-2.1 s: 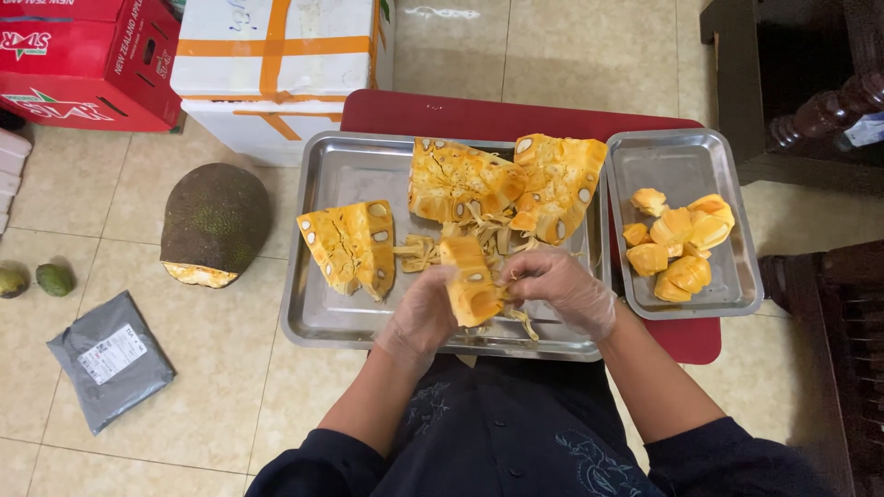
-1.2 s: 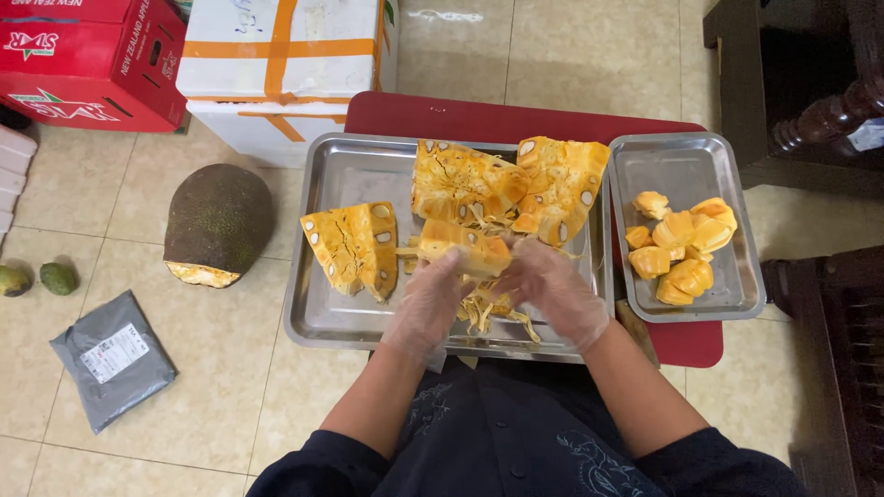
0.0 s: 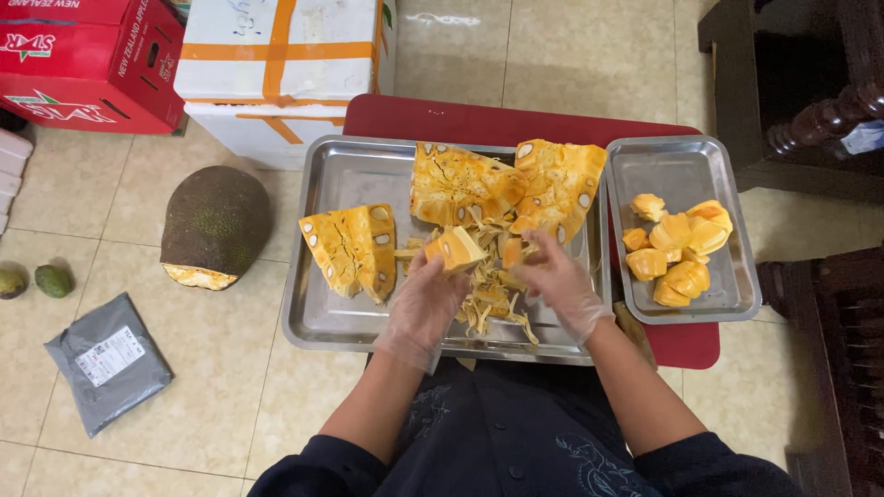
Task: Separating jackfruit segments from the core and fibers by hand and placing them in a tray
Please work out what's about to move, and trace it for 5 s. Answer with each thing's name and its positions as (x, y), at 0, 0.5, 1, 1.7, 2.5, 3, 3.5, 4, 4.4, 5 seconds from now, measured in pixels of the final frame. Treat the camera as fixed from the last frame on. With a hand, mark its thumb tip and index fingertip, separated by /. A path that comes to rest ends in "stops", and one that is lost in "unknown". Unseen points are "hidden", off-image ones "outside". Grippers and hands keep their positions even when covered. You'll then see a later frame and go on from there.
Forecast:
small yellow jackfruit chunk: (454, 251) (464, 258) (469, 261) (466, 257) (481, 243) (479, 231) (471, 235) (483, 240) (491, 239) (493, 240)
pale jackfruit fiber bundle: hidden hidden hidden hidden hidden (520, 234) (534, 248) (538, 318) stops
left hand: (440, 259)/(437, 235) (458, 268)/(439, 236) (461, 271)/(447, 235) (492, 274)/(447, 223) (518, 273)/(462, 200) (484, 228)/(448, 203) (478, 239)/(454, 204) (525, 263)/(448, 191) (515, 271)/(452, 181) (518, 266)/(459, 179)
right hand: (507, 268)/(523, 231) (486, 273)/(496, 255) (501, 273)/(506, 263) (513, 274)/(505, 265) (505, 247)/(514, 237) (533, 225)/(534, 216) (543, 228)/(528, 232) (504, 248)/(509, 235) (503, 249)/(512, 247) (513, 248)/(520, 243)

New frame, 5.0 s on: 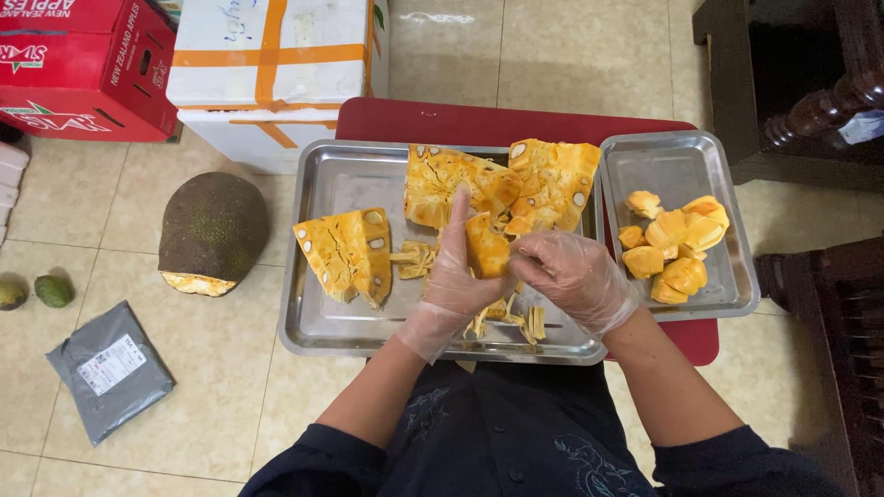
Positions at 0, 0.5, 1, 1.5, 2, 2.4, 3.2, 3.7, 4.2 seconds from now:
small yellow jackfruit chunk: (488, 244) (487, 242) (487, 244) (482, 242) (463, 238) (442, 230) (502, 238) (513, 206) (504, 209)
thin pale jackfruit fiber strip: hidden hidden hidden (515, 270) (505, 278) (474, 289) hidden hidden hidden
left hand: (513, 270)/(451, 184) (511, 268)/(453, 178) (500, 270)/(450, 189) (504, 264)/(444, 191) (457, 235)/(443, 221) (432, 226)/(429, 215) (518, 263)/(492, 175) (537, 207)/(464, 129) (482, 193)/(484, 192)
right hand: (508, 252)/(514, 247) (506, 257)/(513, 243) (517, 262)/(516, 236) (520, 254)/(525, 243) (514, 270)/(519, 267) (495, 305)/(499, 301) (516, 236)/(513, 217) (525, 220)/(526, 193) (512, 216)/(528, 179)

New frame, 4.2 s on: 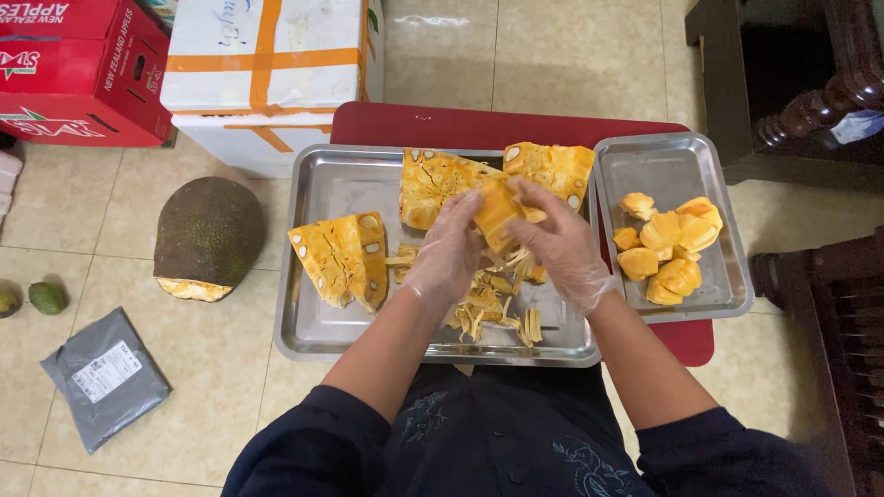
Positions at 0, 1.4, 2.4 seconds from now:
small yellow jackfruit chunk: (499, 213) (489, 220) (491, 229)
left hand: (477, 196)/(479, 195) (463, 199)/(467, 198) (462, 216)/(460, 194)
right hand: (506, 220)/(523, 182) (507, 246)/(521, 206) (500, 261)/(510, 221)

